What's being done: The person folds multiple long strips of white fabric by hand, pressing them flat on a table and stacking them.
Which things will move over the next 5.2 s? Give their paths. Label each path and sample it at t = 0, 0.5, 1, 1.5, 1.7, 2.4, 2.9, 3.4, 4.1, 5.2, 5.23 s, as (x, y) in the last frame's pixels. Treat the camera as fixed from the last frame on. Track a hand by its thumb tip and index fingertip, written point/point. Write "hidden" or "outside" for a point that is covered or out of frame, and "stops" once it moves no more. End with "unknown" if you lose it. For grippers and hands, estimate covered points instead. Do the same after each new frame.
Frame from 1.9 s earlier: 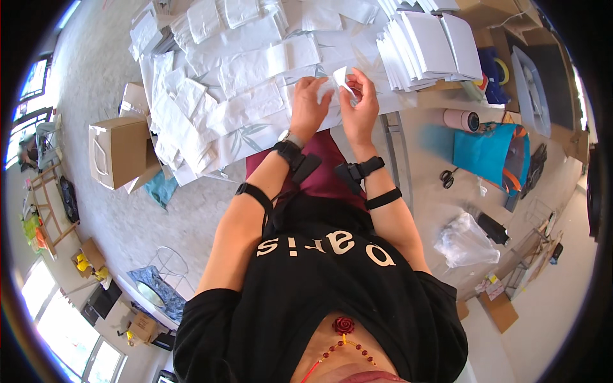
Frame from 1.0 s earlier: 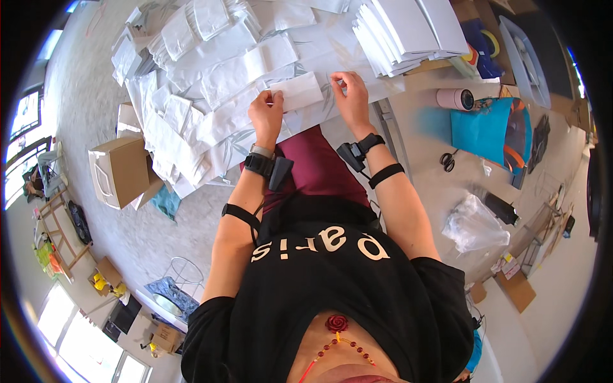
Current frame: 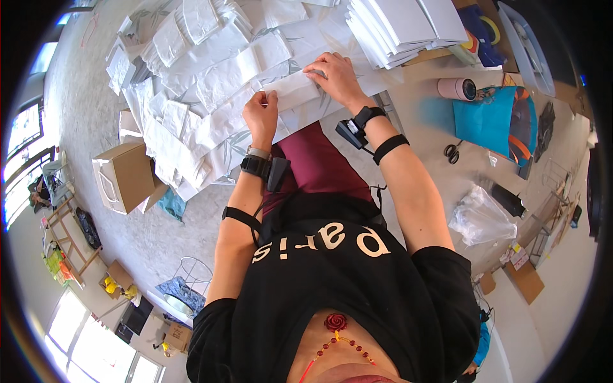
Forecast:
long white fabric strip: (227, 119) (227, 119) (227, 119) (227, 119) (227, 119) (227, 119) (227, 119) (228, 119) (229, 122) (255, 110) (255, 110)
left hand: (273, 92)/(270, 97) (273, 93)/(271, 98) (274, 95)/(269, 100) (274, 94)/(268, 98) (274, 94)/(268, 97) (272, 98)/(262, 98) (257, 113)/(253, 110) (260, 112)/(253, 109) (264, 106)/(261, 105) (256, 134)/(249, 122) (257, 134)/(249, 122)
right hand: (308, 76)/(305, 73) (311, 81)/(306, 73) (316, 92)/(307, 71) (319, 93)/(308, 70) (319, 93)/(308, 69) (320, 91)/(308, 64) (296, 87)/(297, 75) (293, 94)/(294, 90) (285, 92)/(289, 96) (298, 89)/(303, 88) (299, 89)/(304, 88)

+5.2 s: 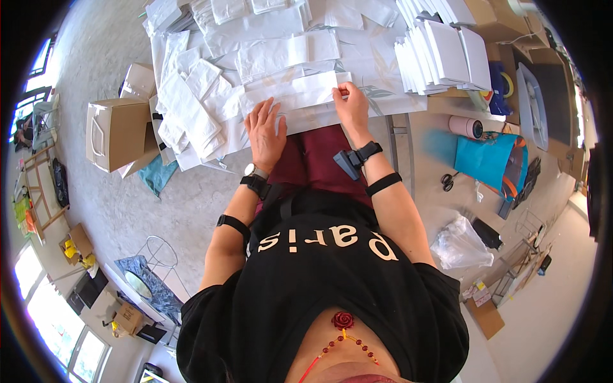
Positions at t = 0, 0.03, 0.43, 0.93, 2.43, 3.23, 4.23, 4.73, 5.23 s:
long white fabric strip: (289, 95) (289, 95) (297, 93) (299, 93) (262, 107) (265, 107) (332, 90) (334, 91) (344, 86)
left hand: (282, 119)/(278, 105) (283, 119)/(279, 105) (288, 116)/(287, 101) (279, 110)/(268, 97) (224, 121)/(216, 118) (221, 119)/(216, 115) (294, 100)/(296, 93) (295, 101)/(298, 91) (306, 103)/(309, 90)
right hand: (333, 89)/(337, 90) (334, 89)/(338, 90) (344, 90)/(347, 91) (344, 91)/(348, 92) (299, 107)/(304, 103) (307, 105)/(310, 101) (373, 89)/(377, 85) (372, 88)/(377, 85) (384, 83)/(388, 80)

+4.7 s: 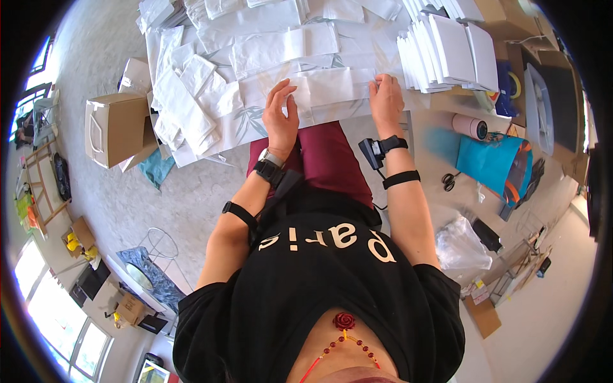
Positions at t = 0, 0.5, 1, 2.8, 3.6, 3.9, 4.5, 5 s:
long white fabric strip: (331, 86) (342, 82) (348, 81) stops
left hand: (291, 97)/(294, 87) (302, 99)/(306, 86) (304, 108)/(309, 93) stops
right hand: (373, 83)/(378, 80) (385, 78)/(389, 76) (393, 80)/(396, 72) (393, 79)/(396, 72) (392, 80)/(396, 73) (392, 80)/(396, 73) (389, 86)/(388, 69) outside

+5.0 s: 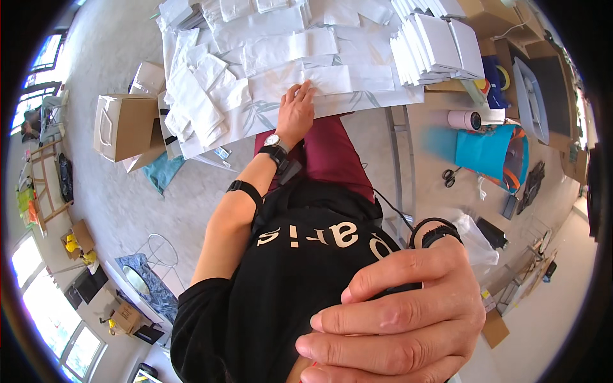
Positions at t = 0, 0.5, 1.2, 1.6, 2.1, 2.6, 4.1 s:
long white fabric strip: (349, 79) (349, 79) (348, 77) (349, 78) (349, 79) (346, 80) (324, 61)
left hand: (310, 107)/(314, 89) (310, 107)/(315, 86) (310, 109)/(313, 88) (311, 110)/(314, 89) (313, 108)/(316, 89) (314, 108)/(316, 90) (332, 73)/(323, 45)
right hand: (313, 363)/(306, 354) outside (367, 81)/(377, 75) (382, 78)/(388, 77) (382, 83)/(388, 78) (384, 83)/(388, 79) (327, 59)/(333, 36)

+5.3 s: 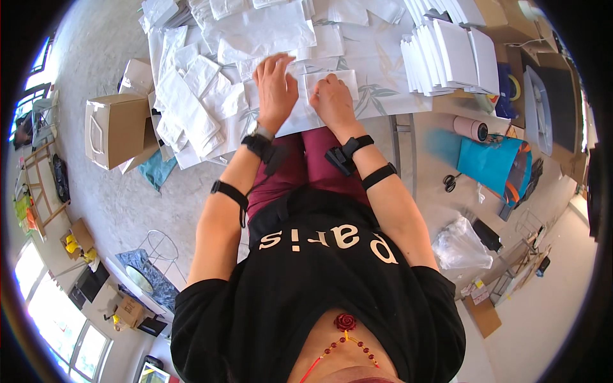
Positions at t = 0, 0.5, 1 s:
left hand: (288, 77)/(294, 58) (296, 118)/(306, 101) (302, 116)/(311, 98)
right hand: (313, 95)/(319, 92) (313, 94)/(318, 90) (363, 72)/(366, 70)

